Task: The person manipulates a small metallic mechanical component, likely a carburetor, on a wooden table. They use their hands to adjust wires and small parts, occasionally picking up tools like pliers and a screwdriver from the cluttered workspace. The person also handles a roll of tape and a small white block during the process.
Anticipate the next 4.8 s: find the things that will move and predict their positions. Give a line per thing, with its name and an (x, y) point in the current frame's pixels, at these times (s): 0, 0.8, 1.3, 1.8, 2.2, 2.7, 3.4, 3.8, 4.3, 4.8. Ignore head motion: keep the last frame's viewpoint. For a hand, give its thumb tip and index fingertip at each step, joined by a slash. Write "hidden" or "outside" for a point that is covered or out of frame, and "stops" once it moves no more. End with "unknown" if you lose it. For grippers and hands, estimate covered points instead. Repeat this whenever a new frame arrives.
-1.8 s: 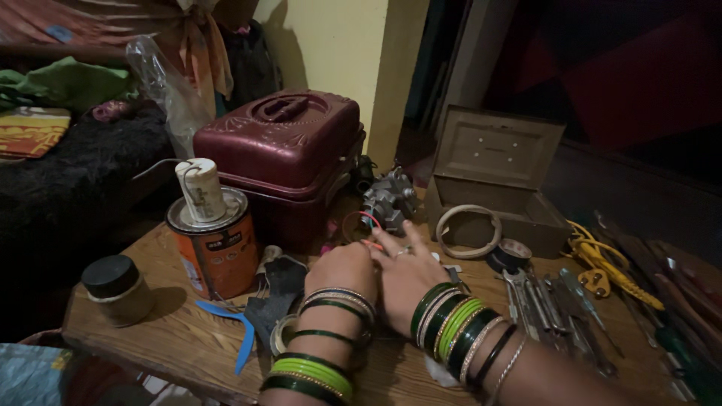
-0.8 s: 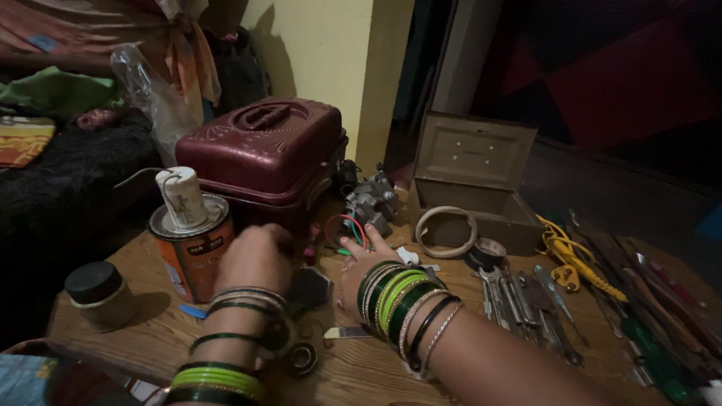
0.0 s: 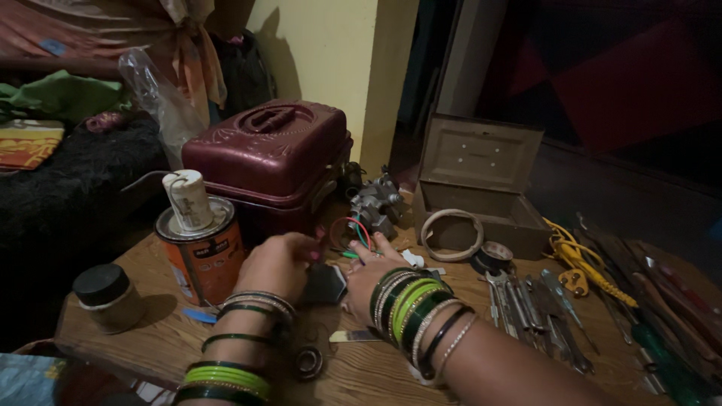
small beige tape roll: hidden hidden hidden (353, 257) (384, 280) (375, 279) stops
round metal ball bearing: (308, 362) (308, 362) (308, 362) (308, 362) (308, 362) (308, 362) (308, 362) (313, 350) (334, 306) (384, 273)
left hand: (304, 258)/(316, 246) (287, 259)/(295, 249) (279, 239)/(282, 229) (288, 241)/(290, 227) (302, 242)/(306, 235) (299, 248)/(302, 240) (318, 268)/(326, 258) (310, 257)/(315, 248) (309, 256)/(312, 246) (313, 256)/(317, 249)
right hand: (350, 307)/(355, 279) (344, 308)/(358, 280) (288, 352)/(301, 322) (337, 272)/(355, 252) (380, 299)/(385, 265) (371, 294)/(379, 264) (354, 283)/(347, 263) (314, 374)/(320, 335) (323, 328)/(333, 294) (383, 282)/(394, 257)

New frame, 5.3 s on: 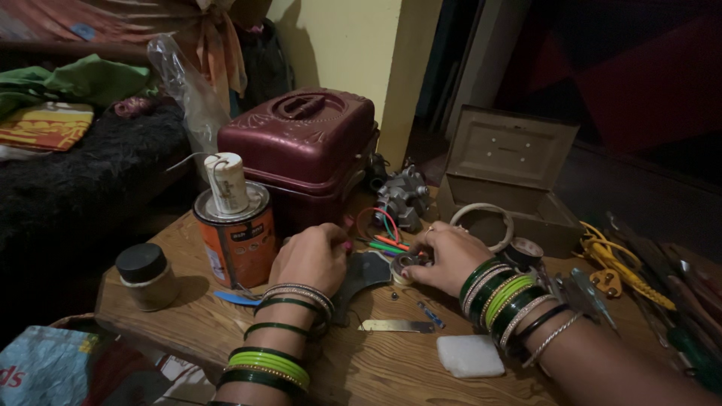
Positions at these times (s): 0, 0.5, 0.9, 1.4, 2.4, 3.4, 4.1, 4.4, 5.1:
small bottle with white label: hidden hidden hidden (316, 250) (416, 212) (434, 224) (432, 218) (432, 222) (429, 216)
left hand: (339, 245)/(344, 238) (304, 248)/(294, 231) (305, 257)/(294, 243) (326, 267)/(301, 247) (355, 212)/(346, 182) (355, 216)/(353, 188) (356, 218)/(356, 193) (355, 219)/(357, 196) (348, 234)/(348, 230)
right hand: (405, 274)/(416, 255) (369, 256)/(369, 234) (354, 286)/(355, 257) (351, 286)/(354, 261) (405, 224)/(412, 199) (428, 221)/(449, 208) (428, 214)/(448, 201) (427, 218)/(450, 208) (375, 272)/(372, 250)

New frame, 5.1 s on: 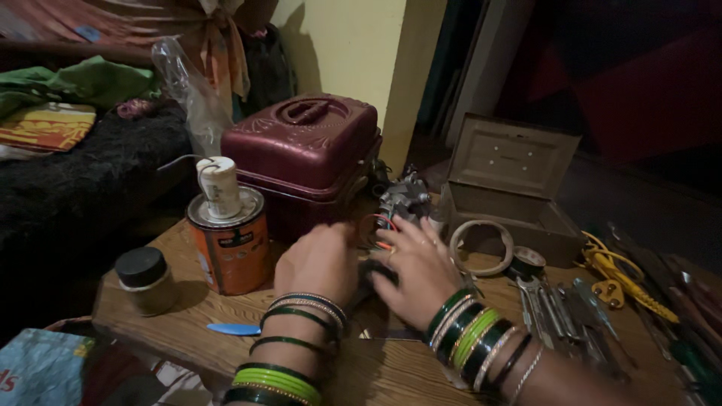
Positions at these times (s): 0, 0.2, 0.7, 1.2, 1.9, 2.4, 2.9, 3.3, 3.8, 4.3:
flat dark curved scrap piece: (370, 277) (367, 275) (357, 247) (364, 237) (358, 215) (332, 212) (319, 242) (324, 243) (326, 246) (320, 245)
left hand: (350, 241)/(350, 237) (356, 285)/(340, 275) (346, 263)/(340, 248) (352, 255)/(356, 239) (318, 229)/(324, 217) (285, 210)/(295, 204) (283, 242)/(292, 227) (275, 252)/(289, 239) (283, 250)/(289, 241) (346, 317)/(343, 289)
right hand: (377, 280)/(374, 258) (375, 294)/(371, 264) (374, 271)/(381, 231) (374, 225)/(371, 229) (375, 231)/(375, 219) (352, 308)/(363, 298) (346, 330)/(364, 301) (345, 332)/(364, 300) (348, 334)/(363, 295) (358, 321)/(367, 291)

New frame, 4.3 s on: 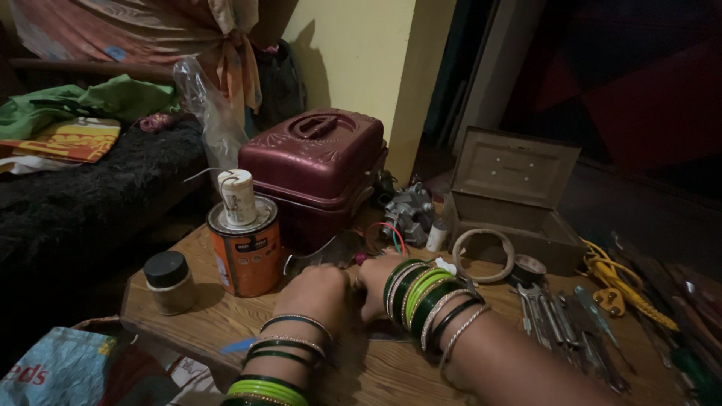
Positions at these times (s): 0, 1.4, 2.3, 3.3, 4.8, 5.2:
blue three-blade plastic propeller: (244, 345) (281, 276) (398, 257) (364, 207) (363, 220) (362, 223)
thin metal blade strip: (386, 336) (386, 336) (386, 336) (386, 336) (386, 336) (384, 280)
left hand: (353, 318)/(351, 292) (339, 290)/(342, 279) (357, 244)/(358, 238) (361, 233)/(358, 219) (352, 250)/(347, 228) (347, 242)/(345, 225)
right hand: (365, 323)/(373, 295) (349, 319)/(348, 314) (435, 237)/(433, 233) (376, 202)/(369, 212) (393, 331)/(396, 309) (388, 326)/(399, 316)

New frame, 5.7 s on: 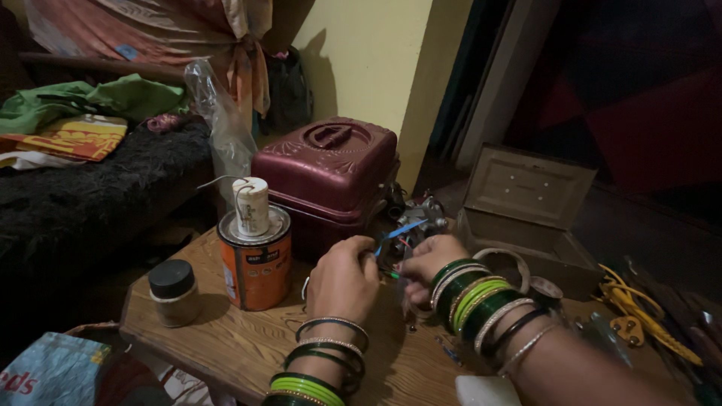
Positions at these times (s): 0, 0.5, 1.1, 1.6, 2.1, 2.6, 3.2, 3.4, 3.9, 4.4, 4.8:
small beige tape roll: (425, 306) (425, 306) (425, 306) (425, 306) (425, 306) (462, 308) (478, 324) stops
round metal ball bearing: (427, 298) (427, 298) (427, 298) (427, 298) (427, 298) (463, 301) (481, 316) stops
flat dark curved scrap piece: hidden hidden (362, 285) (360, 298) (333, 312) (307, 327) stops
blue three-blade plastic propeller: (386, 237) (387, 240) (401, 247) (401, 247) (401, 247) (401, 247) (401, 247) (401, 247) (421, 248) (400, 247) (413, 236)
thin metal blade strip: (405, 291) (381, 296) stops
left hand: (372, 253)/(371, 242) (358, 252)/(358, 235) (330, 277)/(329, 274) (335, 304)/(330, 296) (341, 274)/(341, 271) (435, 312)/(429, 290) (469, 320)/(463, 296) (408, 273)/(409, 263) (398, 267)/(397, 251) (384, 262)/(382, 249) (373, 241)/(373, 233)
right hand: (403, 265)/(410, 264) (428, 259)/(426, 257) (421, 304)/(424, 283) (419, 310)/(422, 276) (444, 271)/(441, 263) (470, 260)/(463, 245) (503, 258)/(490, 245) (505, 261)/(496, 252) (465, 313)/(469, 308) (415, 249)/(419, 249) (448, 242)/(444, 249)

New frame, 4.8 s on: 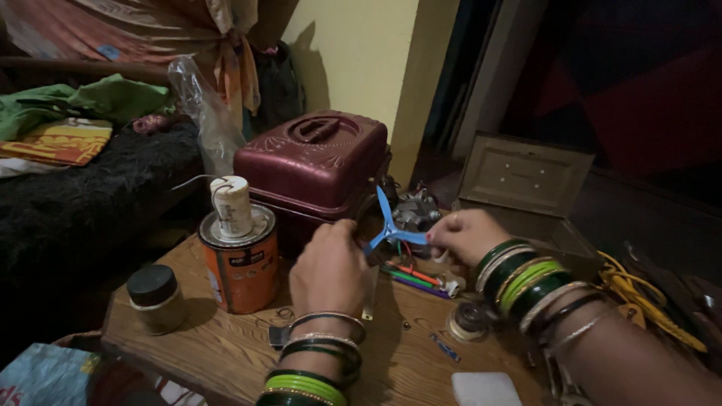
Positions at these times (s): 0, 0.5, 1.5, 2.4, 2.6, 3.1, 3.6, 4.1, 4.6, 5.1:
flat dark curved scrap piece: (280, 335) (280, 335) (280, 335) (280, 335) (280, 335) (280, 335) (280, 335) (280, 335) (344, 301) (276, 329)
blue three-blade plastic propeller: (390, 231) (354, 274) (327, 307) stops
left hand: (351, 238)/(353, 230) (296, 222)/(294, 207) (359, 283)/(358, 283) (361, 284)/(361, 284) (368, 288)/(363, 286) (370, 290)/(362, 286) (384, 298)/(373, 294) (395, 299)/(381, 293) (339, 282)/(326, 278) (345, 269)/(344, 256)
right hand: (433, 235)/(429, 243) (393, 278)/(393, 286) (410, 289)/(431, 279) (420, 286)/(426, 276) (423, 280)/(426, 276) (422, 283)/(426, 278) (424, 281)/(426, 278) (423, 281)/(422, 276) (422, 279)/(423, 280) (420, 285)/(425, 284)

